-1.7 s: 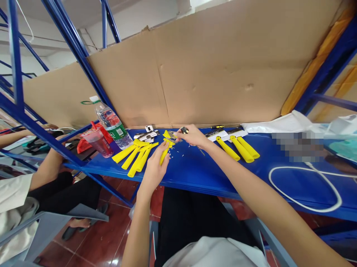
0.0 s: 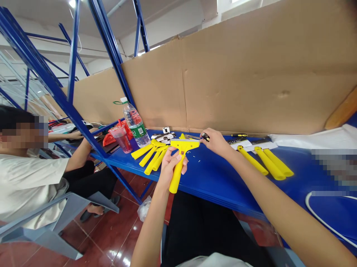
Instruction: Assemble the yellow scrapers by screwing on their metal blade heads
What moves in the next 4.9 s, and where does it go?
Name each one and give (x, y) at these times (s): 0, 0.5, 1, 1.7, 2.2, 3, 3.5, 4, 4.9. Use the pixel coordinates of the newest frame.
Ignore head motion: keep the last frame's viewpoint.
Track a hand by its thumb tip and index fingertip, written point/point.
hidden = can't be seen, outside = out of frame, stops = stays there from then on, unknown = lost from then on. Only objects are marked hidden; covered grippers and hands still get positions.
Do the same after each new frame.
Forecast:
yellow scraper with metal blade: (180, 162) (184, 164) (185, 169) (184, 169) (184, 168) (184, 168) (183, 165) stops
black and yellow screwdriver: (206, 137) (198, 142) (196, 145) (196, 145) (196, 144) (200, 143) (201, 135) (197, 130) (200, 133)
left hand: (182, 154)/(175, 149) (189, 154)/(183, 149) (192, 156)/(187, 151) (193, 156)/(187, 151) (194, 157)/(188, 152) (193, 158)/(188, 152) (189, 156)/(186, 152) (187, 154)/(183, 150) (190, 155)/(185, 150)
right hand: (201, 139)/(200, 138) (188, 143)/(190, 145) (187, 148)/(189, 148) (186, 148)/(189, 148) (186, 149)/(190, 149) (189, 151)/(193, 149) (193, 138)/(193, 133) (193, 128)/(201, 117) (192, 135)/(203, 116)

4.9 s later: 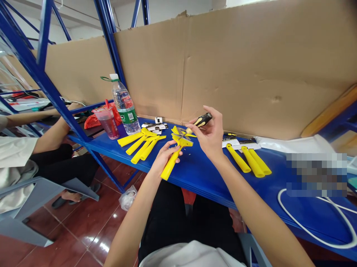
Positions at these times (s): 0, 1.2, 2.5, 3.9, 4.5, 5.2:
black and yellow screwdriver: (196, 125) (194, 127) (193, 127) stops
left hand: (182, 147)/(177, 142) (178, 145)/(172, 141) (177, 145)/(171, 141) stops
right hand: (188, 125)/(201, 107) (191, 128)/(201, 108) (191, 126)/(199, 109) (190, 128)/(198, 112) (186, 130)/(193, 113) (184, 131)/(195, 122)

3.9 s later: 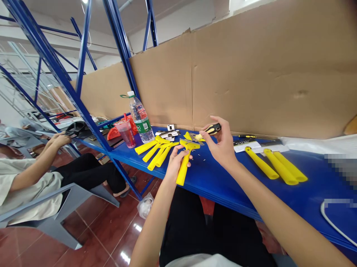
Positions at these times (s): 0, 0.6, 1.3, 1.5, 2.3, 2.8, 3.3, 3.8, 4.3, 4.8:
yellow scraper with metal blade: (185, 160) (185, 161) (185, 161) (185, 162) (180, 160) (181, 160) (182, 158) (186, 161) (193, 164) (192, 164)
black and yellow screwdriver: (205, 133) (201, 134) (204, 134) (206, 133) (225, 140) (223, 144) (221, 145) (234, 133) (231, 135) (229, 136)
left hand: (191, 151)/(183, 147) (191, 151)/(182, 147) (190, 151)/(182, 148) (191, 152)/(182, 147) (181, 154)/(177, 147) (182, 153)/(178, 146) (184, 150)/(180, 144) (191, 152)/(187, 148) (198, 155)/(198, 150) (198, 155)/(198, 150)
right hand: (203, 133)/(210, 117) (199, 136)/(205, 118) (197, 137)/(208, 127) (197, 136)/(209, 128) (223, 133)/(233, 131) (220, 137)/(230, 134) (218, 138)/(228, 135) (234, 126)/(244, 123) (231, 127)/(241, 124) (228, 129)/(238, 125)

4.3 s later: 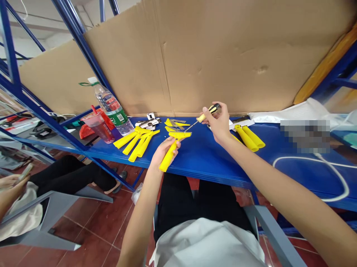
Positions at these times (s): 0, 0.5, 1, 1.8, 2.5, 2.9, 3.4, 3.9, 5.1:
black and yellow screwdriver: (204, 116) (203, 117) (202, 117) (202, 116) (196, 120) stops
right hand: (203, 108)/(212, 105) (201, 110)/(210, 105) (200, 111)/(210, 105) (200, 112)/(210, 100) (193, 124)/(202, 100) (191, 127)/(200, 99) (191, 125)/(197, 103) (191, 124)/(198, 106) (194, 123)/(200, 105)

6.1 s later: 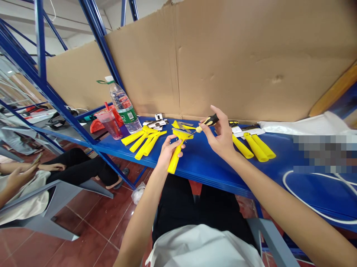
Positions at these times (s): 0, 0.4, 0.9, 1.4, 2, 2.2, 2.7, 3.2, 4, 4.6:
black and yellow screwdriver: (204, 125) (204, 125) (204, 125) (204, 124) (204, 123) (203, 125) (204, 123) (203, 125) (204, 124) (212, 121)
right hand: (203, 128)/(211, 105) (200, 129)/(210, 108) (200, 129)/(211, 108) (202, 129)/(212, 106) (202, 127)/(212, 106) (201, 127)/(210, 108) (199, 127)/(211, 106) (200, 127)/(208, 111) (199, 126)/(210, 114) (214, 113)/(221, 116)

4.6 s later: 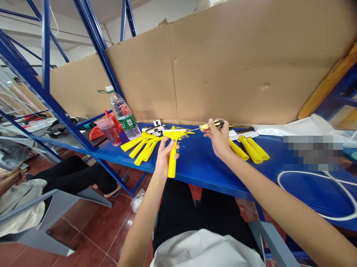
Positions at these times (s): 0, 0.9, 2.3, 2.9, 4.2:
yellow scraper with metal blade: (173, 151) (173, 153) (175, 145) (179, 154) (188, 148)
black and yellow screwdriver: (208, 126) (207, 150) (208, 147) (206, 152) (210, 146)
left hand: (175, 142)/(169, 138) (173, 146)/(169, 140) (174, 144)/(178, 138) (183, 149)/(188, 144) (189, 146)/(192, 147)
right hand: (209, 119)/(216, 121) (194, 130)/(193, 134) (194, 130)/(197, 132) (188, 142)/(188, 135) (200, 122)/(205, 131)

